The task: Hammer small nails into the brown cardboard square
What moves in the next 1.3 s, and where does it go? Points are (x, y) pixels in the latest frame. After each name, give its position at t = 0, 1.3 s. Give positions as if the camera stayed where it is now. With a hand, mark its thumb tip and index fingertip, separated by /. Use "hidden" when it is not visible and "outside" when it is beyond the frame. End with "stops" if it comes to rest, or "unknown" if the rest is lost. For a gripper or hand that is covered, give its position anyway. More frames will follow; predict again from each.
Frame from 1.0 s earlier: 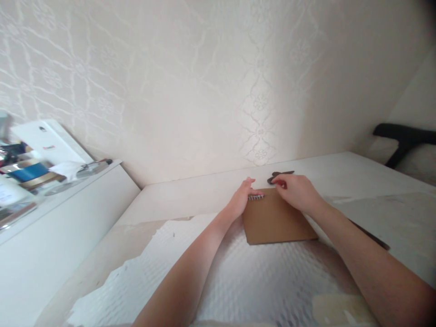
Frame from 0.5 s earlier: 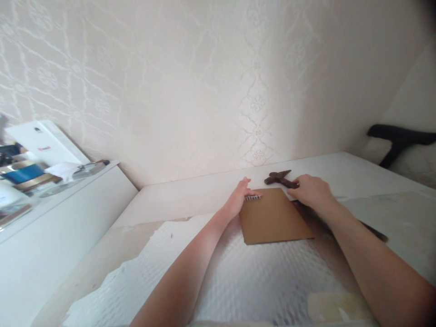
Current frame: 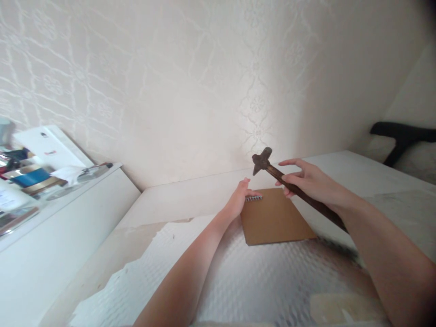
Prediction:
long-handled hammer: (307, 197) (320, 192)
right hand: (281, 178)/(277, 166) (283, 190)/(273, 186)

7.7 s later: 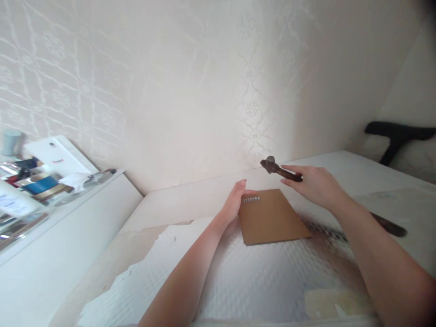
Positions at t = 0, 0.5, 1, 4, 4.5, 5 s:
long-handled hammer: (320, 189) (311, 192) (368, 192) (433, 198) stops
brown cardboard square: (271, 219) (271, 219) (298, 210) (341, 196) stops
smartphone: (19, 233) (19, 233) (19, 233) (28, 230) (2, 250) outside
left hand: (243, 182)/(253, 185) (241, 212)/(239, 197) (284, 233)/(272, 208) (28, 238)/outside unknown
right hand: (285, 180)/(282, 168) (298, 182)/(297, 171) (359, 183)/(356, 173) (281, 208)/(275, 208) stops

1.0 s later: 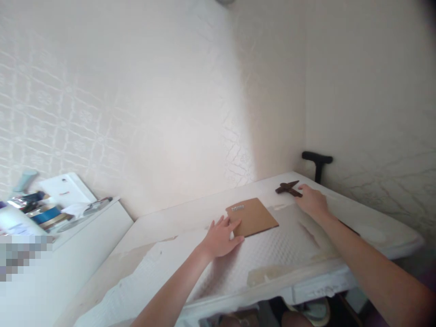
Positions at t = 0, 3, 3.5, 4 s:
brown cardboard square: (252, 218) (284, 206) stops
smartphone: (19, 259) (28, 258) (5, 277) outside
left hand: (245, 237)/(240, 221) (36, 261)/outside unknown
right hand: (298, 196)/(298, 189) (248, 220)/(246, 221) stops

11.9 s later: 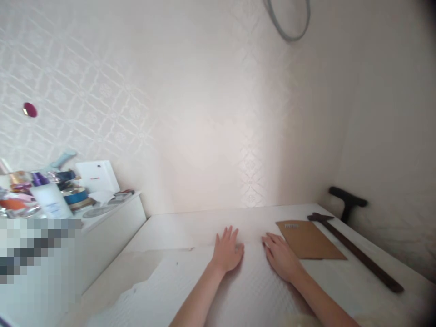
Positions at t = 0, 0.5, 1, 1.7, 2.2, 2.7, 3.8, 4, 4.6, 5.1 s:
left hand: (242, 246)/(236, 231) (256, 237)/(250, 226) stops
right hand: (267, 247)/(262, 240) (259, 241)/(253, 229) (255, 236)/(252, 225) stops

